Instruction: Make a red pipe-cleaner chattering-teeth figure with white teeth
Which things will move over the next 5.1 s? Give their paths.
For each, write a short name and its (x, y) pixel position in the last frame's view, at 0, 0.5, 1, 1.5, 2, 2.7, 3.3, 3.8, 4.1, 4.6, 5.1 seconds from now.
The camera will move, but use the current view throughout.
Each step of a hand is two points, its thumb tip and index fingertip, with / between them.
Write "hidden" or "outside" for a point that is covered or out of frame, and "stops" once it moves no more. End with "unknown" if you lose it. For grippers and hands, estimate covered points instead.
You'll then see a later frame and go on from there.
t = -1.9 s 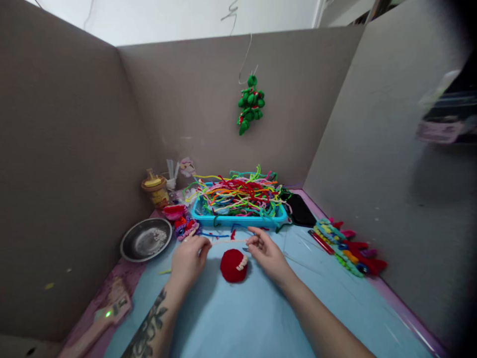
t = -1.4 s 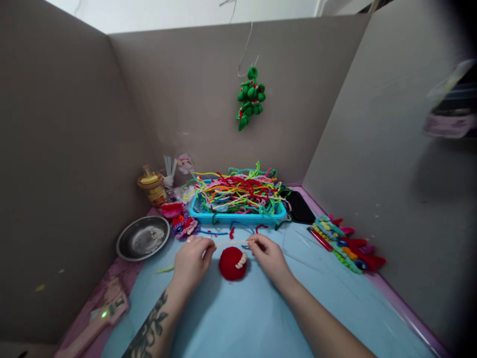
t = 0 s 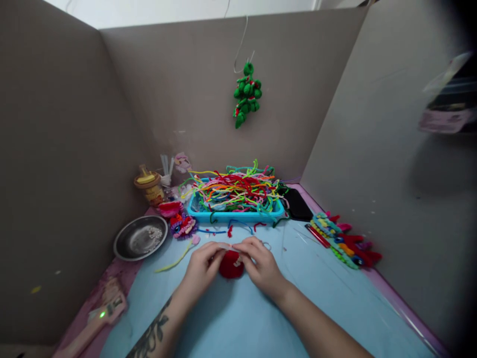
white pipe cleaner: (221, 252) (215, 262) (181, 286) (187, 278) (204, 264) (226, 258) (226, 259) (229, 255) (231, 256) (225, 262) (200, 263)
translucent glue stick: (234, 248) (230, 252) (229, 253) (230, 252) (227, 263) (225, 257) (224, 257) (229, 250) (229, 250) (226, 262) (223, 266)
yellow-green pipe cleaner: (176, 263) (176, 263) (176, 263) (185, 253) (183, 244) (155, 291) (158, 292) (163, 296) stops
left hand: (223, 253)/(232, 251) (227, 260)/(236, 258) (233, 259)/(241, 256) (231, 261)/(233, 261) (225, 259)/(226, 263) (230, 260)/(233, 262) (229, 260)/(232, 265) (229, 259)/(233, 261) (229, 263)/(231, 266) (225, 257)/(227, 259) (223, 256)/(224, 260)
right hand: (244, 254)/(232, 249) (237, 258)/(230, 252) (242, 257)/(233, 251) (242, 254)/(232, 249) (235, 264)/(227, 266) (241, 258)/(233, 255) (235, 259)/(233, 260) (240, 252)/(237, 257) (239, 253)/(237, 257) (231, 265)/(229, 269) (240, 260)/(231, 263)

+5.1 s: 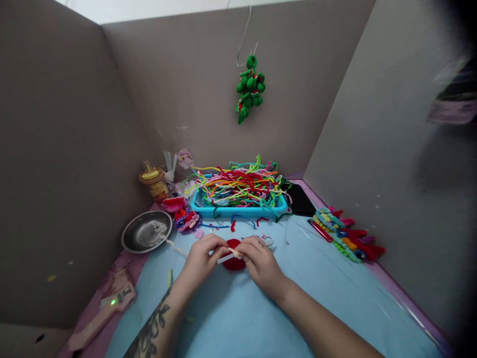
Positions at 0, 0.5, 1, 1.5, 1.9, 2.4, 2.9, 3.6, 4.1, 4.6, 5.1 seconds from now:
white pipe cleaner: (205, 255) (234, 249) (234, 248) (235, 245) (231, 250) (232, 249) (208, 297) (218, 294) (217, 292) (211, 295) (230, 253)
translucent glue stick: (227, 258) (234, 242) (234, 240) (233, 237) (232, 250) (229, 254) (233, 242) (234, 239) (234, 245) (234, 243) (227, 253)
yellow-green pipe cleaner: (170, 284) (170, 284) (170, 284) (170, 284) (170, 284) (172, 281) (195, 337) (215, 341) (218, 352) stops
left hand: (227, 248)/(228, 252) (234, 254)/(238, 255) (237, 256)/(239, 253) (231, 253)/(233, 252) (228, 247)/(230, 247) (229, 249)/(231, 251) (233, 253)/(239, 250) (234, 256)/(233, 260) (233, 254)/(235, 257) (237, 258)/(238, 260) (224, 244)/(225, 246)
right hand: (243, 252)/(235, 255) (248, 244)/(243, 246) (245, 243)/(242, 246) (245, 243)/(240, 242) (240, 251)/(234, 251) (247, 248)/(237, 247) (246, 243)/(242, 245) (245, 243)/(242, 245) (242, 246)/(240, 249) (244, 245)/(239, 245) (238, 251)/(234, 254)

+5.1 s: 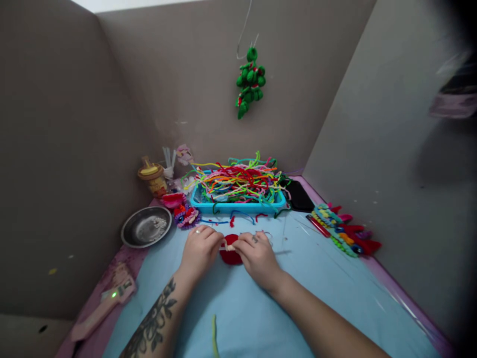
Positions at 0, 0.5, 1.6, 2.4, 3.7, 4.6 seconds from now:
white pipe cleaner: (229, 248) (234, 242) (235, 237) (230, 231) (229, 215) (207, 236)
translucent glue stick: (226, 248) (229, 242) (229, 237) (235, 233) (247, 223) (230, 234)
yellow-green pipe cleaner: (215, 337) (215, 337) (215, 337) (215, 337) (208, 213) (208, 208)
left hand: (222, 239)/(223, 241) (228, 247)/(231, 252) (229, 243)/(230, 228) (232, 249)/(232, 249) (198, 221)/(195, 217) (229, 234)/(225, 231)
right hand: (236, 246)/(232, 249) (246, 241)/(240, 242) (247, 239)/(241, 239) (250, 236)/(245, 236) (258, 231)/(254, 229) (240, 242)/(237, 243)

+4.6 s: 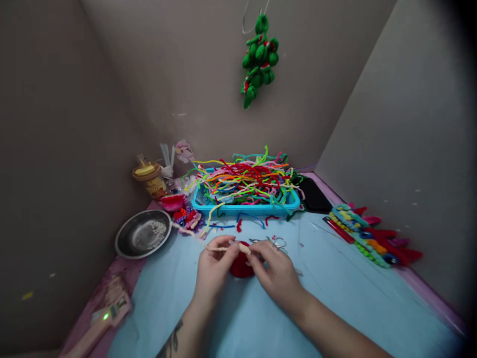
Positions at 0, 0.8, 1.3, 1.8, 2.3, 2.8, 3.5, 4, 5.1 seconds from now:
white pipe cleaner: (212, 248) (214, 252) (214, 254) (216, 266) (211, 273) (210, 265) (211, 256) (209, 270) (216, 272)
translucent glue stick: (239, 245) (242, 249) (241, 242) (241, 243) (254, 256) (238, 246) (233, 245) (236, 242) (237, 241)
left hand: (239, 245)/(234, 240) (247, 253)/(239, 245) (244, 251)/(241, 253) (248, 253)/(245, 255) (243, 248)/(242, 252) (242, 250)/(239, 244) (232, 249)/(226, 236) (236, 254)/(234, 255) (236, 252)/(231, 253)
right hand: (252, 254)/(248, 255) (249, 253)/(242, 254) (254, 247)/(254, 254) (254, 249)/(261, 258) (251, 257)/(248, 253) (253, 253)/(247, 258) (250, 254)/(245, 263) (250, 251)/(250, 267) (251, 251)/(250, 256)

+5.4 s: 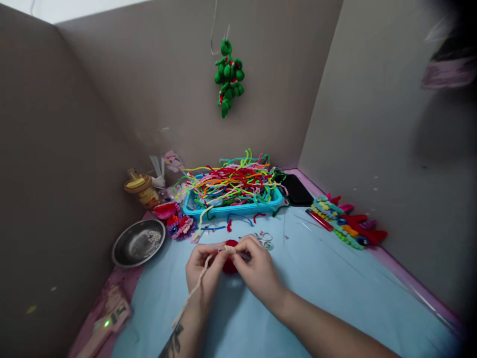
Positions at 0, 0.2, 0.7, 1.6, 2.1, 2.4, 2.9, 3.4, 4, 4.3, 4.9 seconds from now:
white pipe cleaner: (203, 272) (203, 273) (201, 263) (201, 265) (204, 265) (203, 266) (207, 262) (206, 260) (208, 261) stops
translucent glue stick: (231, 250) (228, 251) (221, 247) (221, 251) (224, 249) (224, 249) (224, 248) (224, 246) (225, 248) (227, 250) (229, 251)
left hand: (226, 252)/(216, 255) (227, 252)/(220, 255) (225, 249)/(208, 248) (221, 252)/(223, 255) (226, 253)/(225, 253) (228, 255)/(225, 254) (227, 255)/(226, 255) (226, 253)/(224, 254) (225, 252)/(225, 250) stops
right hand: (234, 251)/(236, 258) (237, 253)/(240, 260) (232, 251)/(225, 257) (232, 250)/(231, 271) (234, 249)/(235, 265) (235, 250)/(234, 265) (238, 245)/(232, 255) (237, 246)/(232, 253) (234, 248)/(235, 254) (236, 249)/(239, 254) (236, 256)/(234, 254)

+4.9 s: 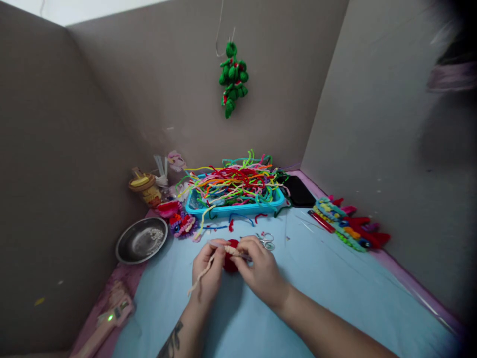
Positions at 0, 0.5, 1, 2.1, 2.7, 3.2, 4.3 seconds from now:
white pipe cleaner: (212, 259) (212, 256) (218, 258) (219, 254) (220, 249) (224, 244) (226, 246)
translucent glue stick: (231, 250) (224, 245) (225, 241) (230, 248) (228, 249) stops
left hand: (225, 245)/(226, 245) (222, 245)/(226, 239) (228, 250)/(234, 253) (228, 249)/(230, 247) (220, 244)/(222, 245) (217, 243)/(225, 239) (223, 245)/(230, 252)
right hand: (238, 254)/(236, 252) (237, 251)/(232, 260) (238, 246)/(235, 258) (241, 249)/(240, 255) (236, 252)/(231, 248) (242, 244)/(239, 257) (240, 247)/(240, 252)

